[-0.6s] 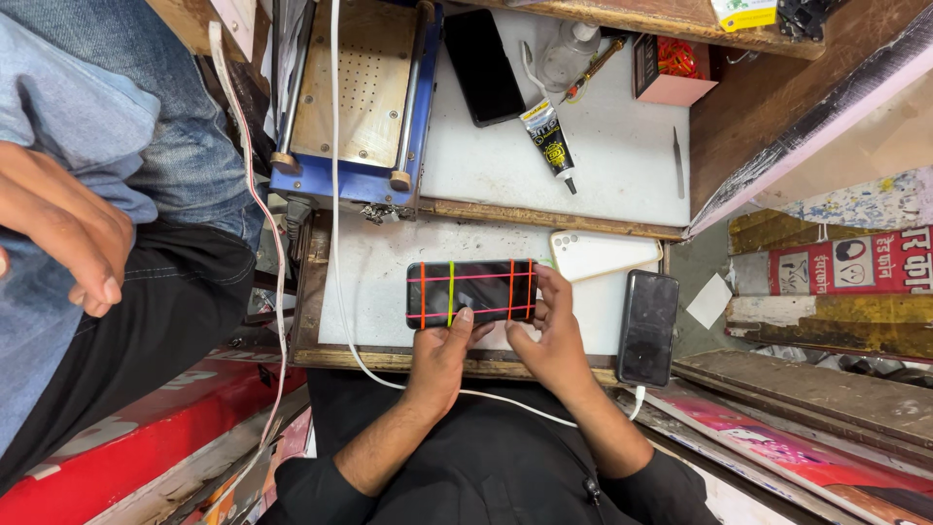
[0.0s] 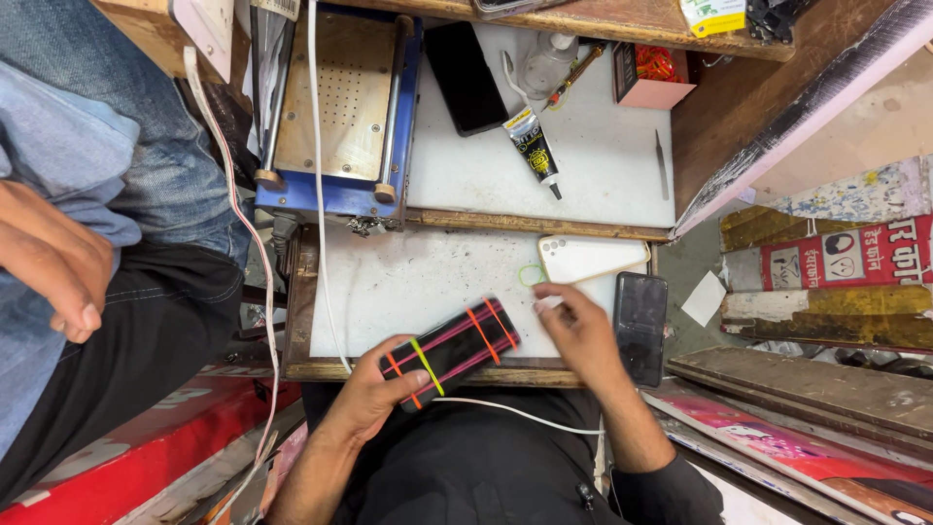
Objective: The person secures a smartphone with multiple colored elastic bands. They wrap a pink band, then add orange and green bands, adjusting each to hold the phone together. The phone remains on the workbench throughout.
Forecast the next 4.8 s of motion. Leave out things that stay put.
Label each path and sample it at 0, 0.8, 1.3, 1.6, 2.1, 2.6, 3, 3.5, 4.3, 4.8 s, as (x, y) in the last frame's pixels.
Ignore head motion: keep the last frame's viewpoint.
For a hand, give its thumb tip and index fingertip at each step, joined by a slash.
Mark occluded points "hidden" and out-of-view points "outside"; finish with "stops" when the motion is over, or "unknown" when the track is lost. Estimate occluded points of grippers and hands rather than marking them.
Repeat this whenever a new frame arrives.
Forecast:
black smartphone wrapped in colored elastic bands: (449, 353) (446, 328) (483, 348) (486, 386) (487, 325) (454, 295) (515, 353) (495, 336) (489, 320) (481, 313)
thin green elastic band: (532, 276) (521, 286) (528, 306) (534, 321) (507, 315) (483, 309) (515, 343) (497, 319) (490, 312) (479, 313)
left hand: (426, 379)/(427, 344) (442, 335)/(444, 312) (471, 356)/(486, 330) (475, 392)/(482, 372) (463, 338)/(465, 321) (449, 311)/(453, 295) (470, 352)/(485, 344) (471, 354)/(478, 339) (476, 329)/(455, 290) (469, 321)/(444, 296)
right hand: (537, 310)/(536, 290) (520, 292)/(526, 287) (504, 344)/(490, 334) (611, 299)/(546, 312) (655, 275)/(585, 256) (569, 326)/(562, 339) (628, 285)/(534, 279) (616, 291)/(525, 297) (533, 327)/(534, 313) (522, 333)/(521, 322)

